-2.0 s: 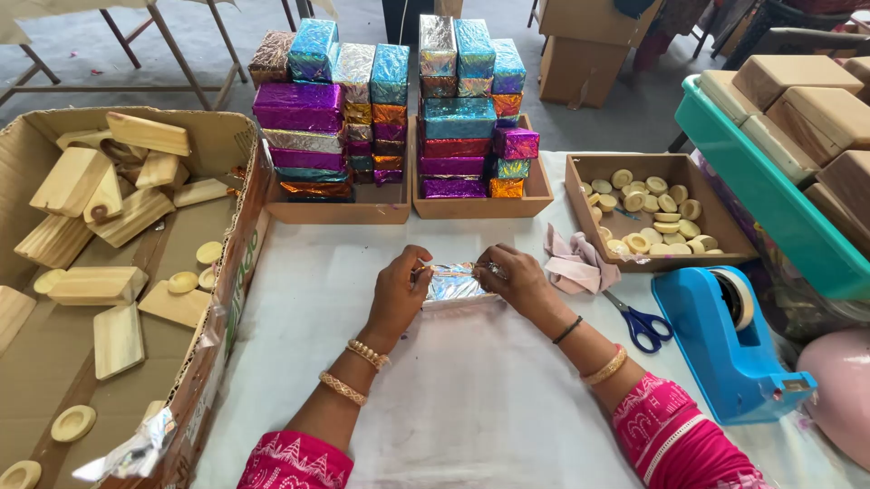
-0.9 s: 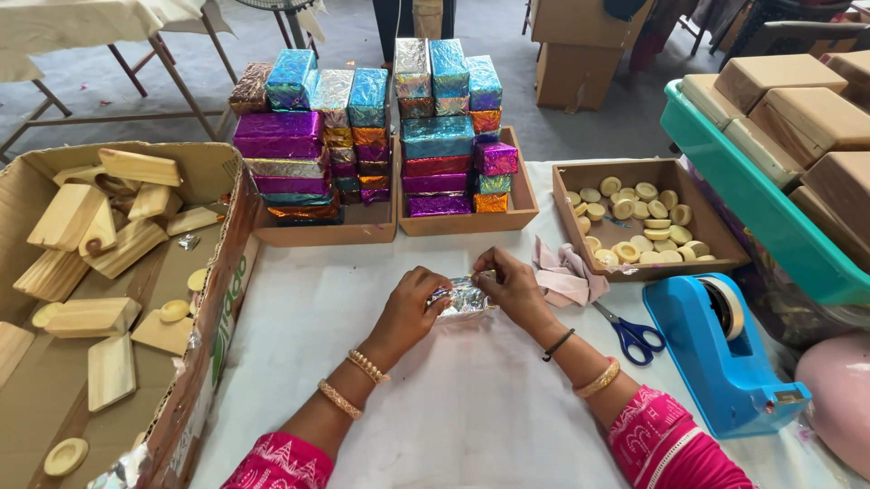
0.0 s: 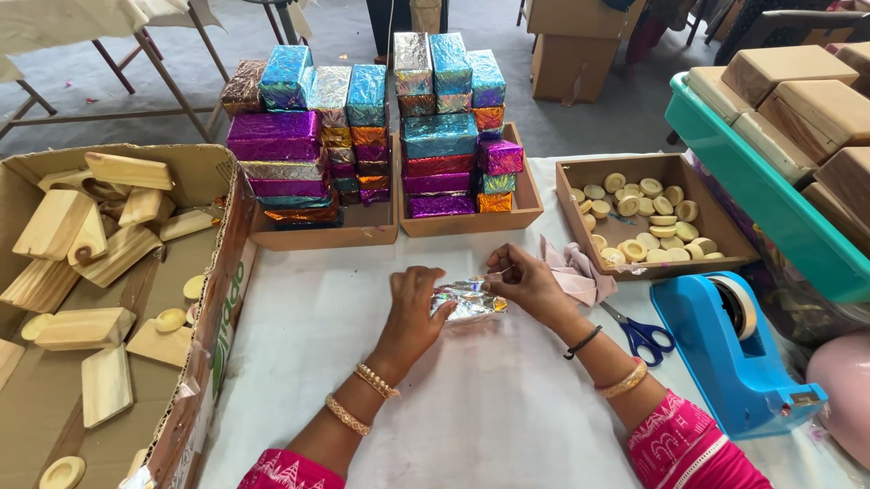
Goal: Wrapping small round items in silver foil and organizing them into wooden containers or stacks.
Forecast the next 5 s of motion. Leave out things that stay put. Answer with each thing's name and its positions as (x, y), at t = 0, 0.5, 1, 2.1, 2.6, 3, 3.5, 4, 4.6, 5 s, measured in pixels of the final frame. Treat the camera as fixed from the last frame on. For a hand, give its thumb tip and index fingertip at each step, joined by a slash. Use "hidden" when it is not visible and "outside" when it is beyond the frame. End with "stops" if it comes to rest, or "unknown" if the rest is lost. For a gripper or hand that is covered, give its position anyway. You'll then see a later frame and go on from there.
silver foil-wrapped block: (468, 300) (464, 299) (463, 301) (464, 300) (463, 300) (465, 300) (464, 296) (465, 296) (468, 295) (450, 299)
left hand: (455, 306)/(443, 273) (457, 308)/(431, 283) (456, 307)/(432, 283) (455, 302)/(444, 287) (443, 291)/(437, 293) (440, 293)/(431, 293) (439, 290)/(427, 296) (446, 294)/(456, 283) (454, 297)/(459, 291) (438, 295)/(447, 285)
right hand: (485, 285)/(491, 268) (496, 276)/(489, 283) (493, 287)/(482, 286) (485, 289)/(475, 279) (485, 288)/(477, 281) (482, 284)/(489, 285) (486, 278)/(500, 290) (486, 275)/(501, 287) (519, 260)/(509, 249) (470, 296)/(462, 285)

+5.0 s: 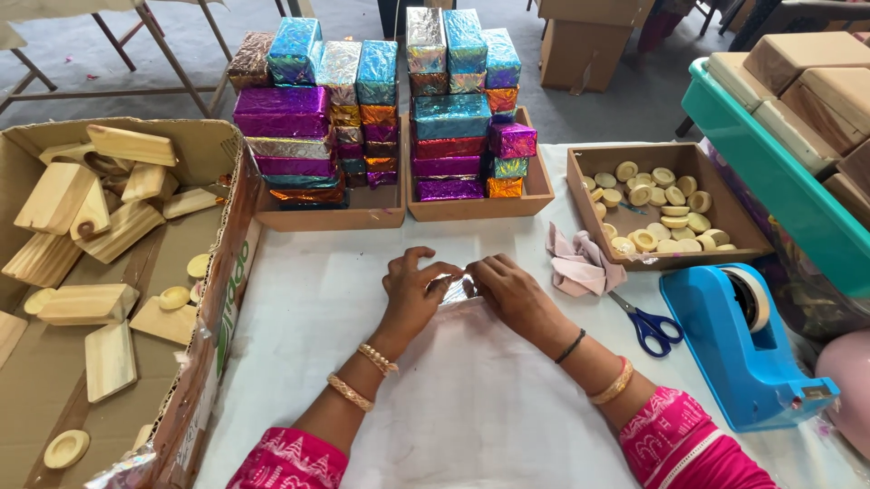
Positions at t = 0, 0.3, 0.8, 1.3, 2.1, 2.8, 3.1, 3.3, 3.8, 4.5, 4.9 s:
piece of clear tape: hidden hidden hidden hidden hidden hidden hidden hidden hidden (797, 379) (804, 396)
left hand: (446, 286)/(456, 275) (424, 271)/(419, 266) (419, 277)/(425, 279) (418, 283)/(412, 290) (449, 306)/(449, 273) (473, 321)/(470, 273) (473, 326)/(469, 275) (474, 327)/(469, 278) (466, 329)/(462, 278) stops
right hand: (480, 287)/(471, 276) (479, 295)/(460, 283) (477, 295)/(454, 278) (479, 294)/(452, 279) (482, 294)/(465, 284) (491, 276)/(489, 271) (498, 272)/(498, 267) (528, 272)/(527, 261) (818, 350)/(820, 347) (810, 374)/(801, 370) (816, 408)/(830, 406)

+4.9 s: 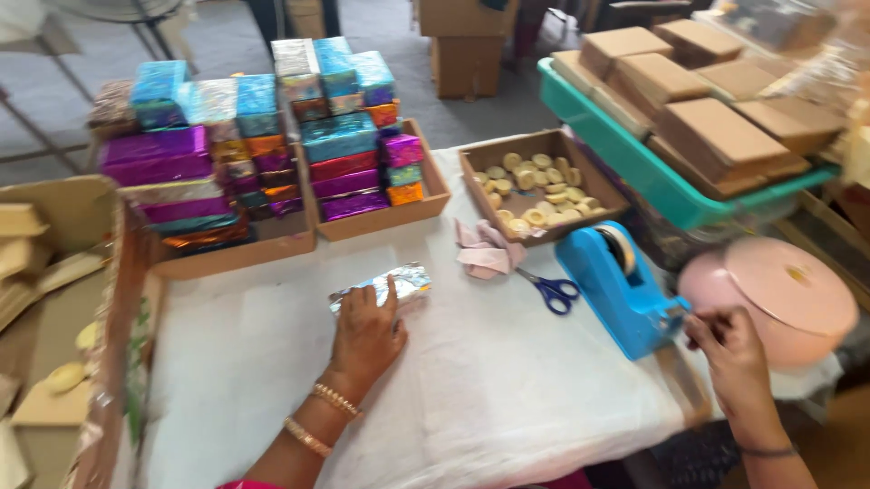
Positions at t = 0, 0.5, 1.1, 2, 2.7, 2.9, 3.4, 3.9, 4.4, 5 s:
silver foil-wrapped block: (381, 288) (385, 290) (377, 292) (387, 288) (386, 289) (387, 291) (393, 283) (388, 254) (386, 271) (388, 277)
piece of clear tape: (682, 315) (663, 340) (387, 281) (385, 276) hidden hidden hidden hidden hidden hidden
left hand: (401, 323)/(389, 277) (404, 323)/(393, 278) (405, 322)/(396, 283) (406, 322)/(397, 279) (405, 324)/(397, 276) (406, 320)/(388, 277) (400, 304)/(371, 282) (401, 286)/(366, 267) (390, 273)/(372, 250) (387, 265)/(381, 256)
right hand: (692, 322)/(701, 319) (669, 340)/(673, 340) (386, 278)/(389, 272) (385, 282)/(379, 268) (390, 269)/(388, 271) (412, 247)/(401, 246) (412, 258)/(436, 274) (394, 273)/(405, 241) (403, 285)/(396, 245) (392, 277)/(399, 246)

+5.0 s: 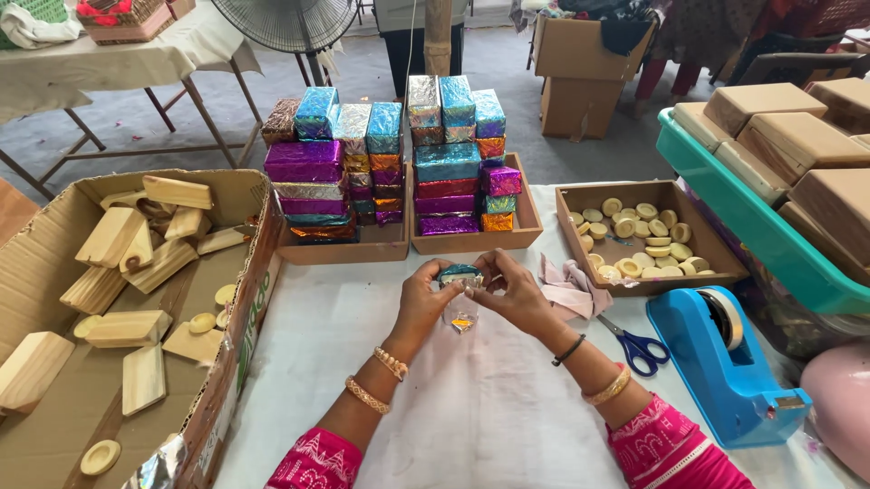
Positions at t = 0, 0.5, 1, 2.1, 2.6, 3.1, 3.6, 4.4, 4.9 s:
left hand: (462, 283)/(458, 274) (463, 279)/(462, 270) (459, 272)/(464, 266) (454, 287)/(444, 289) (455, 288)/(453, 281) (466, 307)/(462, 284) (462, 314)/(464, 288) (465, 293)/(461, 283) (461, 297)/(462, 284)
right hand: (465, 296)/(476, 267) (473, 285)/(485, 270) (475, 286)/(476, 274) (474, 285)/(471, 278) (474, 289)/(462, 283) (473, 279)/(471, 268) (469, 283)/(460, 272) (470, 276)/(466, 256) (473, 263)/(469, 253)

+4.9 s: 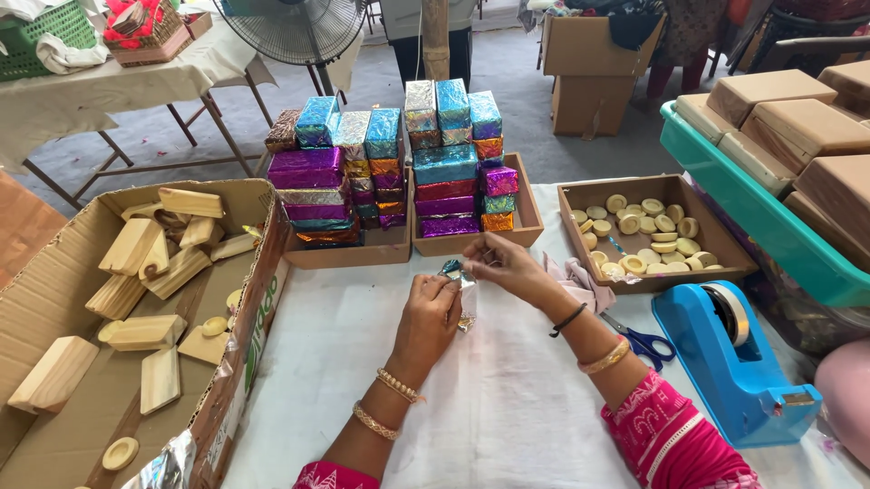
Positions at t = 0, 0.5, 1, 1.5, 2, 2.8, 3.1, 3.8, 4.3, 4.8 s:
left hand: (457, 297)/(458, 284) (460, 298)/(460, 276) (461, 299)/(461, 277) (456, 305)/(451, 268) (449, 293)/(428, 267) (447, 289)/(424, 268) (447, 290)/(428, 270) (448, 290)/(448, 273) (446, 286)/(448, 267) (450, 277)/(443, 239)
right hand: (470, 263)/(466, 253) (471, 267)/(478, 253) (470, 273)/(477, 255) (464, 280)/(462, 268) (469, 288)/(450, 281) (469, 290)/(442, 281) (470, 287)/(443, 276) (469, 281)/(454, 263) (470, 279)/(458, 264) (469, 275)/(461, 247)

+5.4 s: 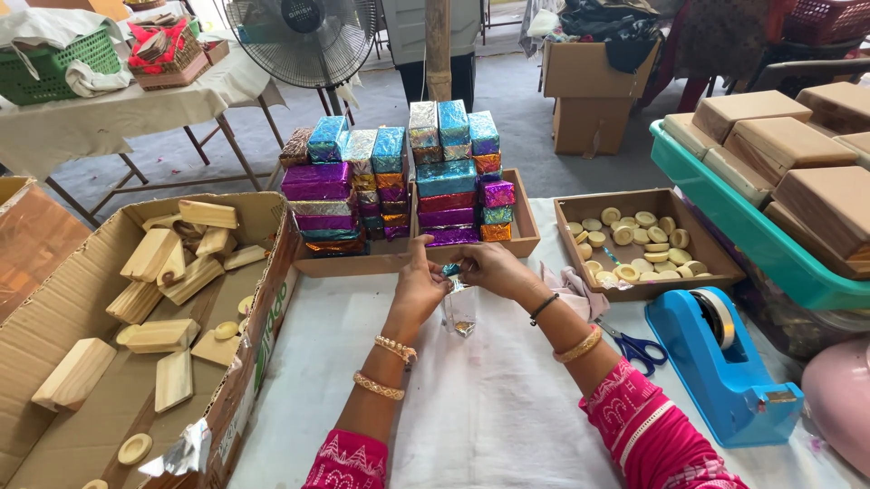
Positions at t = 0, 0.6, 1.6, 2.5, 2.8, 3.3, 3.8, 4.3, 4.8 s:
left hand: (450, 285)/(431, 238) (439, 277)/(434, 250) (446, 292)/(455, 274) (457, 308)/(459, 280) (453, 308)/(456, 280) (451, 309)/(455, 281) (449, 311)/(454, 283) (447, 307)/(453, 281) (443, 307)/(449, 282)
right hand: (462, 277)/(455, 261) (460, 273)/(461, 262) (470, 291)/(464, 283) (473, 282)/(467, 277) (476, 266)/(465, 263) (478, 273)/(463, 272) (516, 273)/(503, 263) (776, 355)/(785, 358) (757, 361)/(759, 365)

